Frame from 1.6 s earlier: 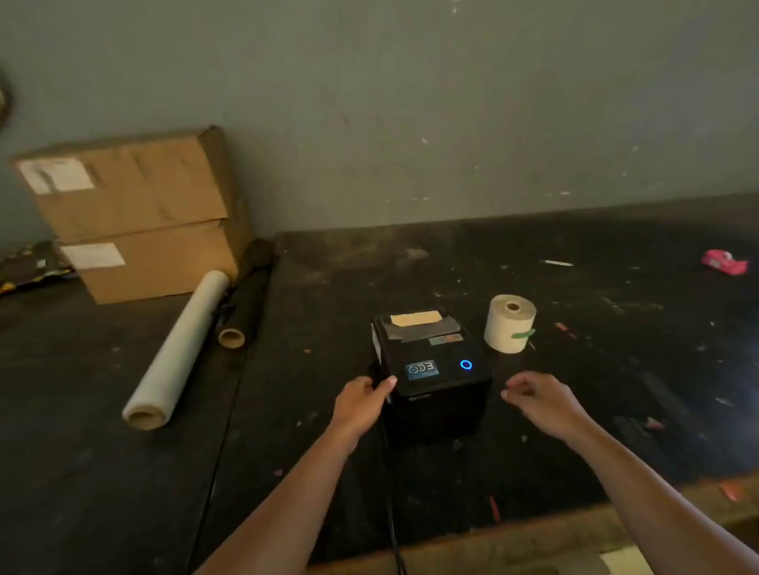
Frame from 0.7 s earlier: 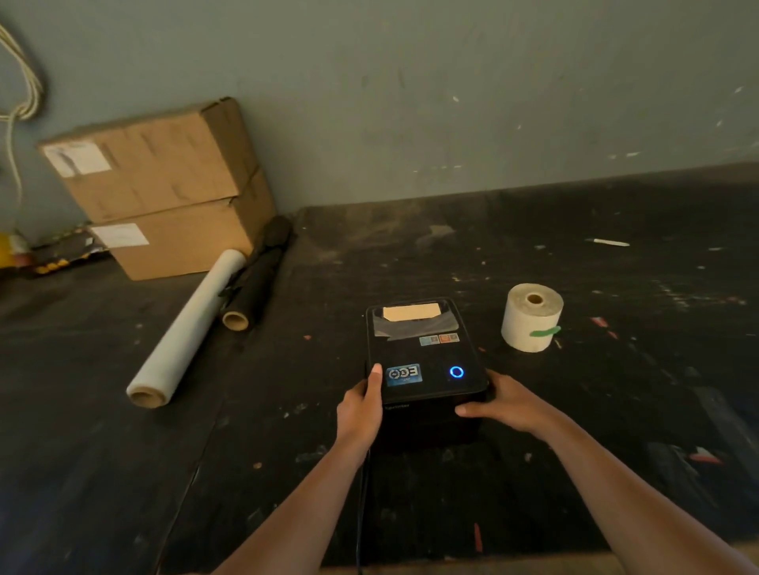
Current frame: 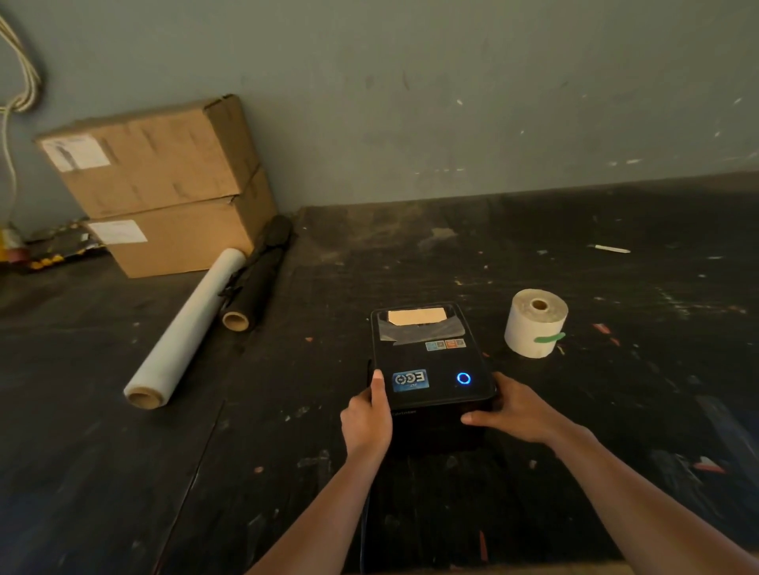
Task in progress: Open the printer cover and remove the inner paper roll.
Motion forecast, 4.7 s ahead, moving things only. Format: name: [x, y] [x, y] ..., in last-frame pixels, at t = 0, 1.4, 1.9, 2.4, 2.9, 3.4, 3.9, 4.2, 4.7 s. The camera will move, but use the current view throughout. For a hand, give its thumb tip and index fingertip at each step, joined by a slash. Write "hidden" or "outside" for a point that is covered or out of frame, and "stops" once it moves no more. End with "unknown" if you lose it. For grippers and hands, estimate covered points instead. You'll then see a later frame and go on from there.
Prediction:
black label printer with hinged cover: [432, 370] [432, 361] [429, 355] [419, 331] [416, 316] stops
left hand: [376, 372]/[388, 400] [380, 352]/[385, 371] [384, 316]/[386, 337] [389, 280]/[384, 287] [371, 236]/[369, 271] [360, 257]/[370, 270] [400, 346]/[390, 335] [396, 342]/[392, 345] [391, 343]/[395, 343]
right hand: [462, 420]/[469, 376] [453, 387]/[461, 357] [450, 339]/[465, 332] [448, 273]/[465, 285] [445, 241]/[454, 255] [454, 251]/[460, 249] [454, 352]/[454, 337] [447, 348]/[445, 339] [448, 343]/[442, 334]

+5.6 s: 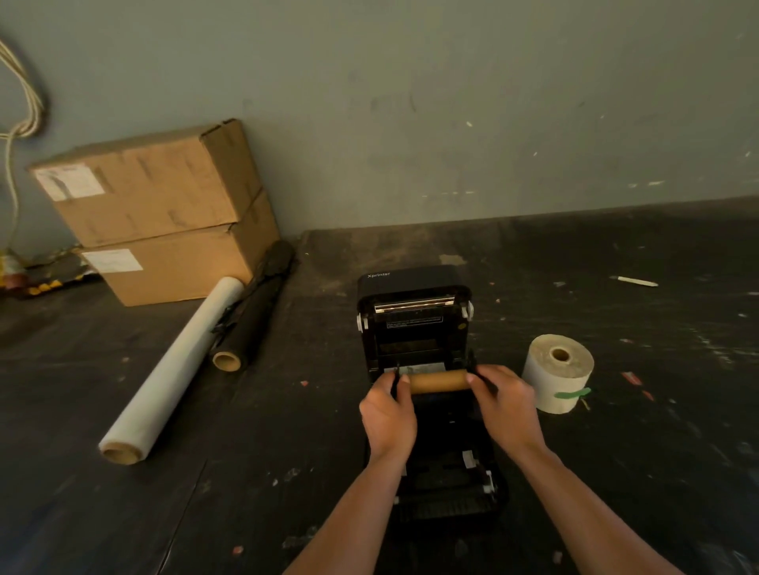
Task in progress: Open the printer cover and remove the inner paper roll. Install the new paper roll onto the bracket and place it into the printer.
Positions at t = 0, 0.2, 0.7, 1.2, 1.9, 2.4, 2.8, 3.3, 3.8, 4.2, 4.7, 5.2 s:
brown cardboard core: [436, 382] [471, 376] [594, 426] [607, 460] [617, 477] [584, 470] [575, 465] [590, 467] [633, 473] [657, 483] [667, 491] [666, 489]
black roll spindle: [400, 383] [429, 379] [544, 417] [562, 456] [573, 477] [621, 465] [616, 462] [632, 462] [566, 472] [560, 477] [578, 479] [575, 481]
black spindle end plate: [472, 372] [507, 372] [631, 427] [639, 452] [650, 468] [636, 469] [656, 468] hidden hidden hidden hidden hidden
left hand: [401, 375]/[400, 369] [433, 373]/[422, 357] [557, 405]/[538, 402] [565, 439]/[569, 449] [569, 457]/[565, 469] [539, 447]/[554, 468] [532, 442]/[544, 465] [543, 441]/[556, 462] [528, 443]/[538, 466] [512, 452]/[509, 469] [529, 454]/[523, 476] [531, 462]/[517, 474]
right hand: [471, 379]/[467, 369] [507, 371]/[504, 358] [629, 414]/[621, 416] [641, 451]/[631, 440] [651, 464]/[639, 448] [631, 451]/[622, 443] [652, 472]/[652, 448] [615, 477]/[592, 445] [665, 482]/[644, 460] [689, 497]/[673, 476] [686, 518]/[688, 499] [676, 507]/[684, 486]

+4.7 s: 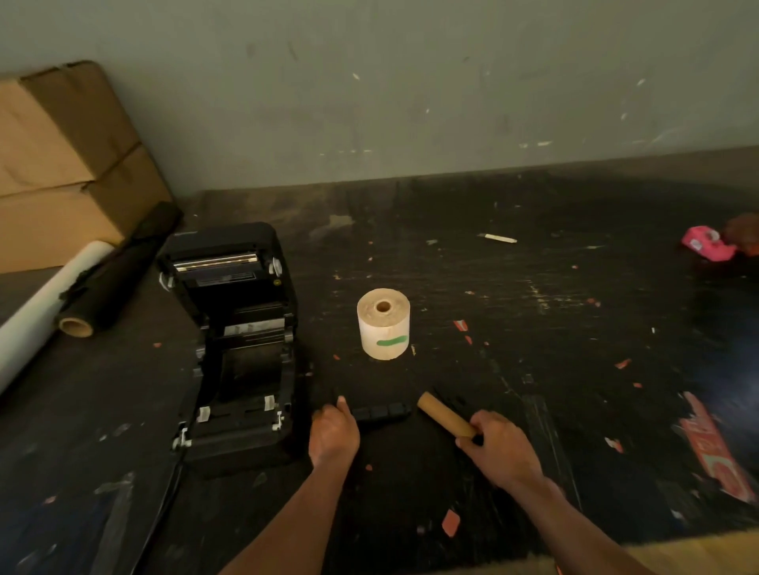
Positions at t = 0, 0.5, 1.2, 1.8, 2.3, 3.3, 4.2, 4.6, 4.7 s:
white paper roll: [383, 324] [383, 324] [383, 322] [383, 325] [403, 295] [375, 306] [362, 317] [348, 337] [347, 342]
green tape strip: [391, 340] [391, 340] [391, 340] [392, 343] [409, 297] [384, 307] [430, 311] [440, 360] [436, 366]
left hand: [339, 395]/[339, 415] [341, 402]/[334, 413] [355, 318]/[344, 321] [360, 322]/[358, 335] [371, 264]/[371, 290] [359, 275]/[347, 297] [343, 287]/[329, 304] [329, 309]/[314, 325] [328, 313]/[314, 329]
right hand: [455, 438]/[465, 423] [447, 429]/[465, 413] [400, 331]/[399, 300] [383, 331]/[383, 306] [420, 287]/[417, 291] [386, 304]/[385, 312] [435, 313]/[431, 316] [443, 362]/[449, 365] [443, 356]/[453, 362]

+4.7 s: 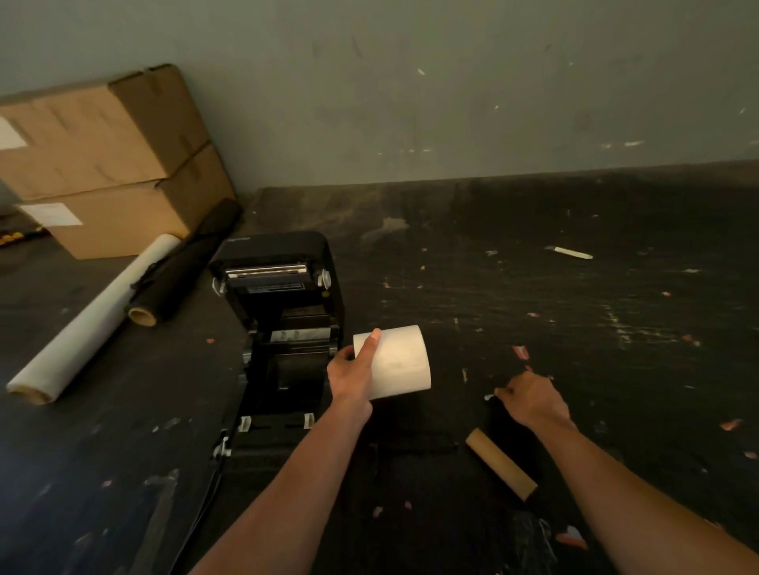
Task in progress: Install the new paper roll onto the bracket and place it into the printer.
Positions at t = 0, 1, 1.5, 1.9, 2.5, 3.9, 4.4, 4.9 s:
white paper roll: [394, 362] [415, 373] [428, 371] [428, 365] [421, 375] [464, 393] [494, 372] [499, 357]
black roll spindle: [413, 446] [413, 446] [413, 446] [413, 446] [413, 446] [415, 442] [390, 375] [402, 352]
green tape strip: [490, 396] [506, 395] [508, 401] hidden hidden hidden hidden [510, 406]
left hand: [376, 331]/[359, 345] [400, 343]/[382, 354] [414, 340]/[395, 351] [416, 335]/[399, 344] [407, 349]/[394, 355] [374, 429]/[376, 440] [352, 369]/[357, 377] [361, 342]/[363, 340]
right hand: [499, 388]/[510, 395] [522, 391]/[524, 395] [516, 395]/[518, 399] [451, 344]/[454, 349] [432, 369]/[450, 352] [478, 396]/[494, 375] [510, 378]/[524, 359] [519, 365]/[523, 347]

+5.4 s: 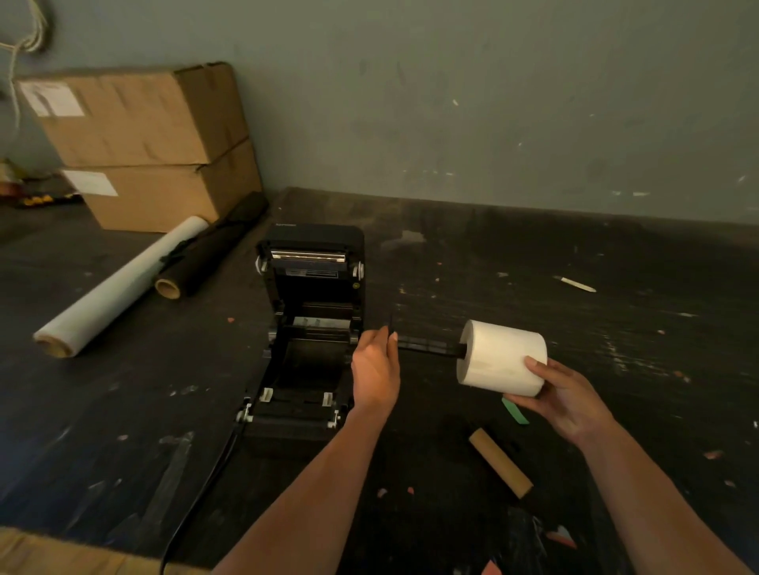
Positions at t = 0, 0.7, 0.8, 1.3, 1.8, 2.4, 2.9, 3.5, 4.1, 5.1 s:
white paper roll: [502, 358] [476, 341] [472, 338] [455, 333] [451, 334] [438, 338] [436, 335] [425, 362] [424, 375] [443, 357]
black roll spindle: [422, 346] [425, 341] [422, 340] [413, 338] [491, 328] [467, 326] [461, 318] [441, 340] [442, 353] [461, 335]
black spindle end plate: hidden hidden hidden hidden hidden hidden hidden [507, 425] [504, 440] [522, 329]
left hand: [391, 335]/[393, 334] [409, 335]/[408, 329] [407, 334]/[403, 328] [405, 333]/[414, 334] [413, 316]/[425, 332] [416, 323]/[418, 335] [420, 317]/[423, 331] [402, 344]/[404, 358] [399, 358]/[399, 373] [418, 337]/[415, 351]
right hand: [522, 363]/[523, 352] [492, 341]/[498, 331] [487, 338]/[497, 326] [466, 326]/[485, 309] [461, 326]/[479, 312] [440, 338]/[456, 313] [443, 340]/[453, 311] [502, 432]/[512, 430] [503, 453]/[519, 439] [526, 323]/[514, 312]

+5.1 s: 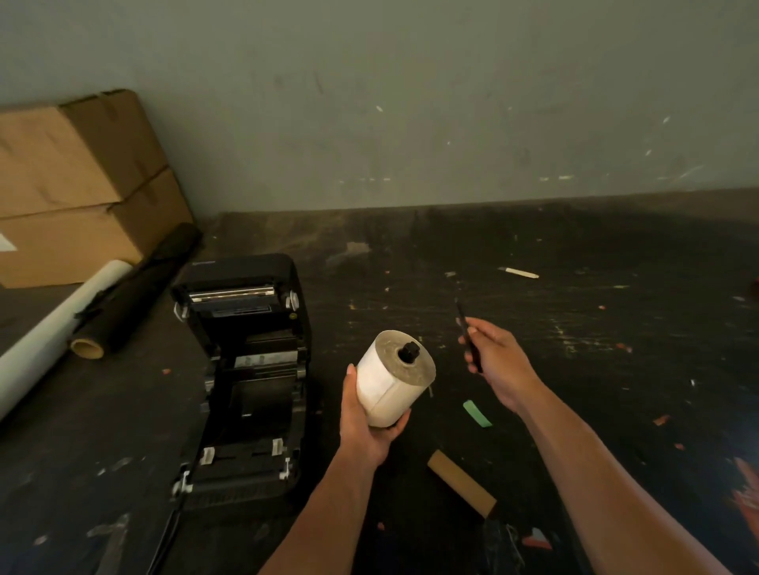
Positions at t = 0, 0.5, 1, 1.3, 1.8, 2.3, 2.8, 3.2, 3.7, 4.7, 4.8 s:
white paper roll: [394, 377] [398, 370] [397, 370] [398, 370] [400, 370] [388, 370] [355, 357] [282, 345] [236, 347] [239, 377] [240, 380]
black roll spindle: [408, 352] [413, 346] [415, 340] [418, 342] [424, 343] [423, 348] [398, 336] [333, 330] [290, 337] [279, 371] [280, 373]
black spindle end plate: [467, 336] [437, 321] [415, 330] [415, 338] [413, 340] [417, 345] [391, 329] [328, 323] [284, 336] [279, 367] [279, 370]
left hand: [363, 363]/[366, 375] [367, 355]/[370, 371] [367, 354]/[371, 370] [370, 352]/[374, 370] [372, 353]/[376, 368] [367, 351]/[369, 363] [333, 338]/[318, 342] [260, 313]/[251, 325] [217, 322]/[202, 330] [223, 361]/[226, 364] [223, 364]/[228, 369]
right hand: [469, 329]/[456, 319] [427, 328]/[426, 314] [409, 341]/[419, 323] [411, 348]/[418, 333] [418, 351]/[422, 326] [415, 353]/[413, 329] [395, 340]/[392, 312] [331, 332]/[330, 304] [282, 339]/[292, 320] [276, 375]/[278, 357] [275, 377]/[276, 358]

